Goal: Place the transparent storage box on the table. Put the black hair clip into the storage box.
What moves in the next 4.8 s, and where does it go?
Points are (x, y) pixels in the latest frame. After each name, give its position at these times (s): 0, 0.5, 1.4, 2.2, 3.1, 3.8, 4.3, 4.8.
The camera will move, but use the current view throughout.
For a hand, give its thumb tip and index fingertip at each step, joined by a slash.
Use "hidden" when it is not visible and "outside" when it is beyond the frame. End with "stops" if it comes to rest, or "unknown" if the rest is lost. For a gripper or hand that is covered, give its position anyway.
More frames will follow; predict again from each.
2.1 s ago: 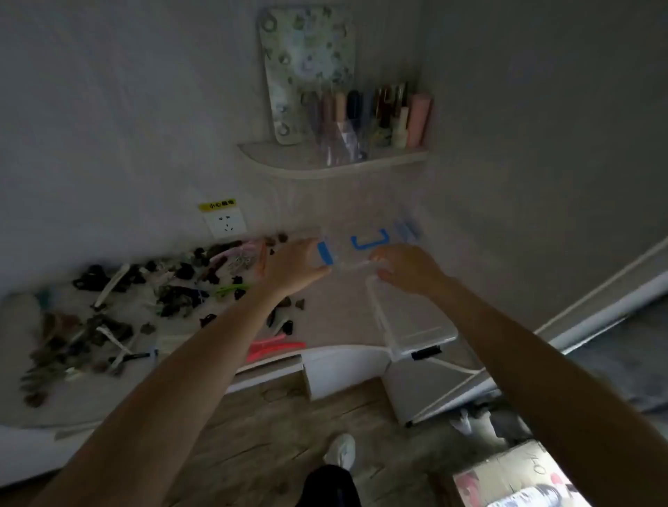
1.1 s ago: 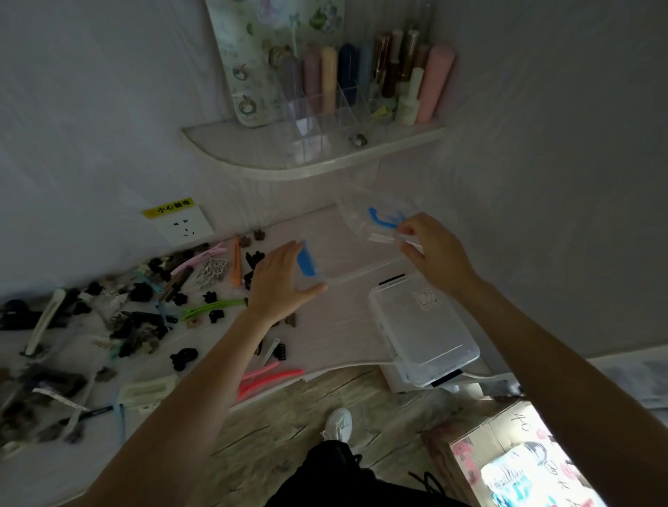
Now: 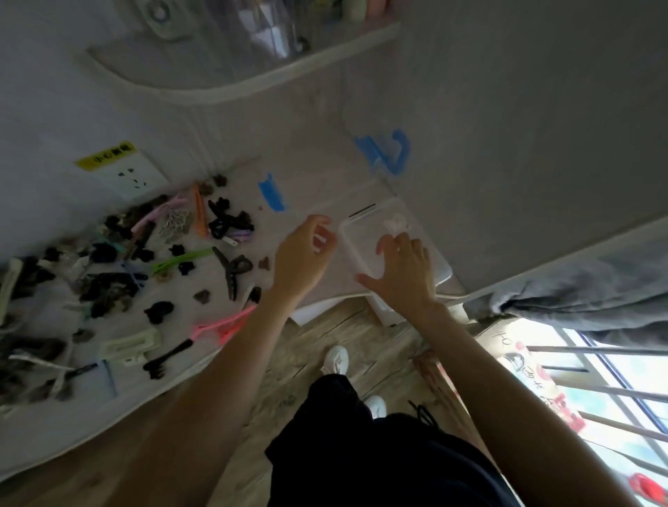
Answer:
clear lid with sticker: (395, 243) (398, 242) (442, 228) hidden hidden hidden hidden hidden
black looped claw clip: (227, 220) (227, 220) (227, 220) (227, 220) (227, 220) (221, 218) (167, 243) (142, 256)
dark brown curved claw clip: (232, 270) (232, 270) (232, 270) (232, 270) (200, 272) (132, 297) stops
olive wavy claw clip: outside outside outside outside outside outside outside (9, 353)
orange long clip: (198, 211) (198, 211) (198, 211) (198, 211) (198, 211) (198, 211) (156, 239) (152, 246)
pile of small hair clips: (104, 272) (104, 272) (104, 272) (104, 272) (104, 272) (104, 272) (82, 280) (63, 285)
left hand: (334, 235)/(331, 222) (341, 241)/(355, 245) (359, 251)/(341, 235) (278, 295)/(275, 276) (165, 354)/(111, 336) (54, 370)/(27, 361) outside outside
right hand: (356, 275)/(380, 253) (369, 260)/(379, 253) (438, 237)/(431, 219) (350, 268)/(341, 251) (197, 332)/(211, 258) (198, 223)/(208, 204) (137, 257)/(150, 226) (109, 269)/(119, 242)

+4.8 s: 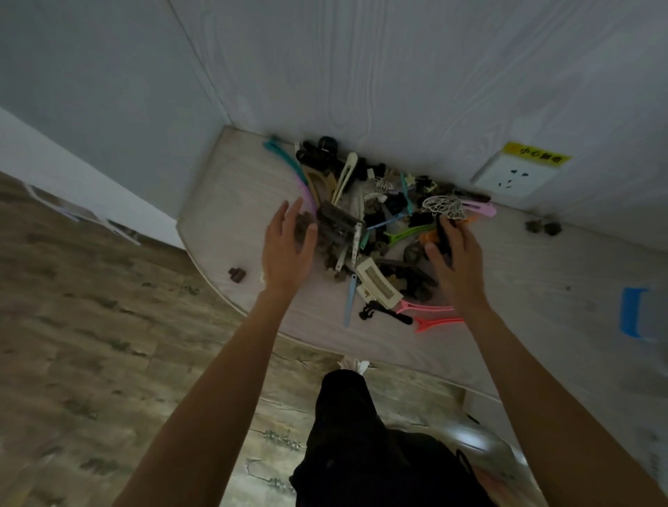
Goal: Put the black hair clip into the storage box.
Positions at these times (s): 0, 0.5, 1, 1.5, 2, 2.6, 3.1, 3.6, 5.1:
large black claw clip: (318, 155) (318, 155) (318, 155) (318, 155) (329, 160) (462, 227) outside outside outside
brown rectangular claw clip: (338, 223) (338, 223) (338, 223) (335, 233) (366, 208) (556, 298) outside outside outside
black looped claw clip: (443, 240) (449, 257) (449, 257) (449, 257) (449, 257) (449, 257) (449, 257) (449, 257) (500, 264)
dark brown curved claw clip: (407, 275) (407, 275) (407, 275) (407, 275) (407, 275) (407, 275) (407, 275) (407, 275) (427, 261)
olive wavy claw clip: (305, 230) (283, 257) stops
teal long clip: (285, 159) (290, 148) (314, 190) stops
purple long clip: (307, 199) (311, 209) (315, 219) stops
pile of small hair clips: (378, 214) (389, 205) stops
left hand: (313, 225)/(302, 202) (330, 169)/(313, 165) (291, 180)/(302, 165) (304, 191)/(314, 172) (323, 169)/(329, 145) (455, 235)/(455, 215) outside outside (427, 262)/(427, 233)
right hand: (427, 240)/(440, 216) (496, 218)/(502, 217) (442, 231)/(437, 218) (352, 244)/(354, 218) (353, 222)/(369, 197) (589, 287)/(577, 276) outside outside (486, 273)/(497, 260)

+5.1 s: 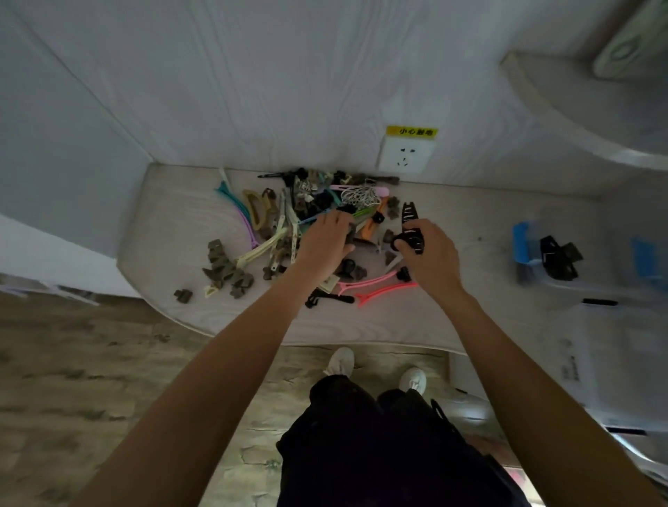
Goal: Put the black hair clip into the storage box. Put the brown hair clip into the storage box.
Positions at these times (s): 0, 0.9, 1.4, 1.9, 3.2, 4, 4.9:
black looped claw clip: (410, 229) (650, 255) (601, 260) stops
dark brown curved claw clip: (353, 241) (630, 245) (597, 266) hidden hidden hidden hidden
olive wavy claw clip: (224, 269) (224, 269) (224, 269) (224, 269) (287, 218) (615, 245) (569, 264)
silver wire claw clip: (360, 195) (360, 195) (360, 195) (360, 195) (382, 205) outside (648, 248)
left hand: (353, 242)/(348, 217) (639, 242)/(612, 244) (576, 238)/(574, 232) (297, 277)/(293, 259) (323, 242)/(277, 192) (640, 280)/(630, 219) (592, 257)/(612, 237)
right hand: (399, 238)/(406, 226) outside (630, 242)/(622, 241) (372, 253)/(360, 227) (387, 197)/(385, 201) outside (658, 255)/(661, 237)

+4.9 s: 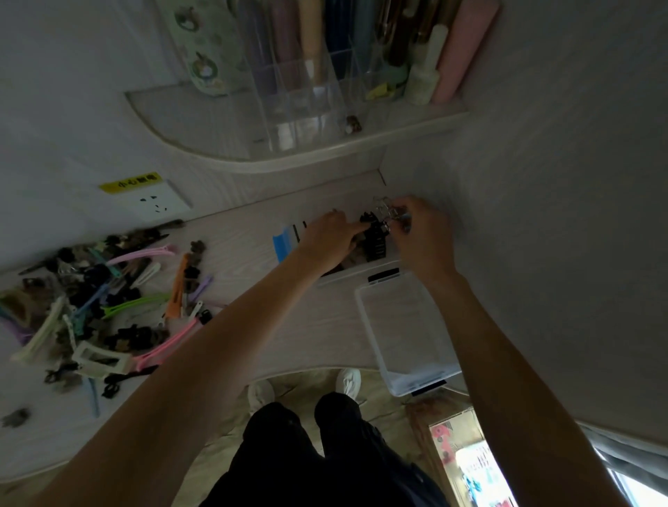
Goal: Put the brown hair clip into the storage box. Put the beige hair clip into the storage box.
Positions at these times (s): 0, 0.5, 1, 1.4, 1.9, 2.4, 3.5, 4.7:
olive wavy claw clip: (350, 249) (332, 252) (332, 241) (332, 241) hidden hidden hidden hidden
silver wire claw clip: (390, 214) (362, 242) (351, 250) stops
tan claw clip: (16, 310) (16, 310) (16, 310) (16, 310) (25, 294) (85, 329) (329, 235) (318, 238)
cream rectangular claw clip: (102, 361) (102, 361) (102, 361) (89, 357) (115, 327) (153, 298) (386, 209) (354, 216)
left hand: (357, 237)/(369, 212) (328, 229)/(330, 218) (149, 296)/(158, 285) (43, 355)/(26, 338) (28, 296)/(17, 277) (89, 316)/(76, 316) (319, 236)/(311, 221) (206, 278)/(213, 262)
right hand: (393, 221)/(391, 203) (385, 235)/(374, 223) (209, 273)/(200, 266) (110, 382)/(81, 364) (140, 333)/(101, 312) (154, 309)/(138, 284) (383, 224)/(374, 194) (257, 267)/(244, 259)

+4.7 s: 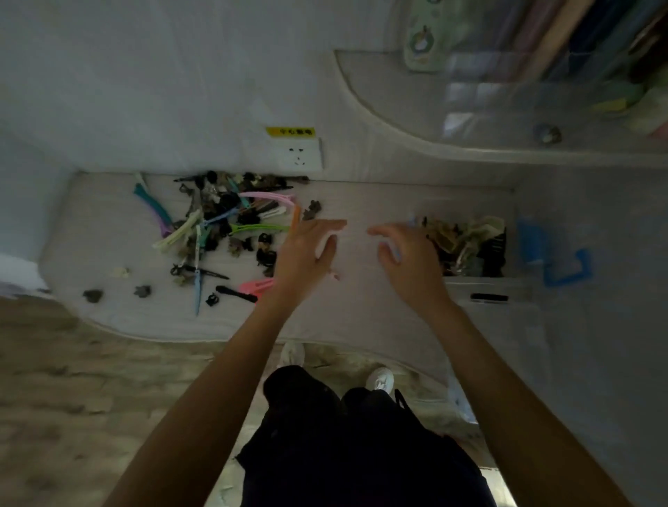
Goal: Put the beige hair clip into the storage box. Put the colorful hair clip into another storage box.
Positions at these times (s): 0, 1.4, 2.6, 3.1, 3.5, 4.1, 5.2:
bunch of red and pink long clips: (256, 286) (257, 269) (293, 258) (297, 244) (390, 312) (471, 366) (488, 344)
long black clip: (237, 294) (237, 294) hidden hidden (374, 296) (479, 332) (470, 347)
light blue long clip: (197, 293) hidden (188, 232) (172, 227) (272, 262) (454, 329) hidden
left hand: (331, 235)/(341, 224) (204, 265)/(211, 260) (199, 244)/(184, 244) (167, 233)/(168, 244) (265, 270)/(270, 276) (438, 323)/(448, 318) (247, 269)/(254, 265)
right hand: (382, 243)/(371, 231) (275, 278)/(272, 268) (295, 258)/(290, 238) (304, 248)/(304, 235) (363, 305)/(361, 327) (472, 341)/(478, 348) (325, 271)/(329, 259)

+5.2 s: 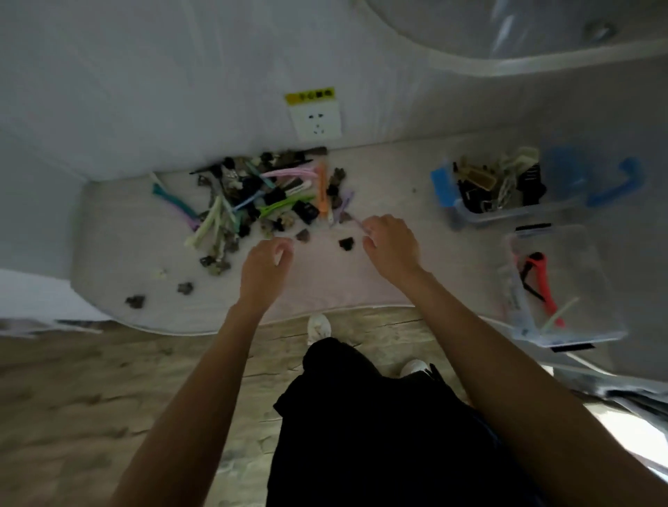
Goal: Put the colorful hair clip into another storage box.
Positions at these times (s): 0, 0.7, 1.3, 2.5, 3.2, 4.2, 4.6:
orange long clip: (323, 188) (323, 185) (300, 180) (217, 208) (203, 211) (199, 210) (186, 210)
lime green long clip: (287, 202) (287, 202) (304, 200) (227, 212) (217, 216) (195, 208) (186, 205)
light pink long clip: (289, 172) (289, 172) (289, 172) (289, 172) (291, 173) (307, 185) (315, 192)
purple long clip: (185, 216) (185, 216) (185, 216) (185, 216) (185, 216) (203, 221) (194, 205)
left hand: (288, 246)/(292, 242) (334, 198)/(323, 187) (293, 193)/(292, 176) (212, 223)/(207, 214) (201, 227)/(192, 223) (185, 220)/(180, 209) (178, 215)/(172, 210)
right hand: (366, 234)/(367, 223) (347, 205)/(342, 200) (369, 201)/(373, 199) (301, 222)/(299, 210) (311, 184)/(311, 173) (298, 180)/(314, 189) (303, 182)/(321, 195)

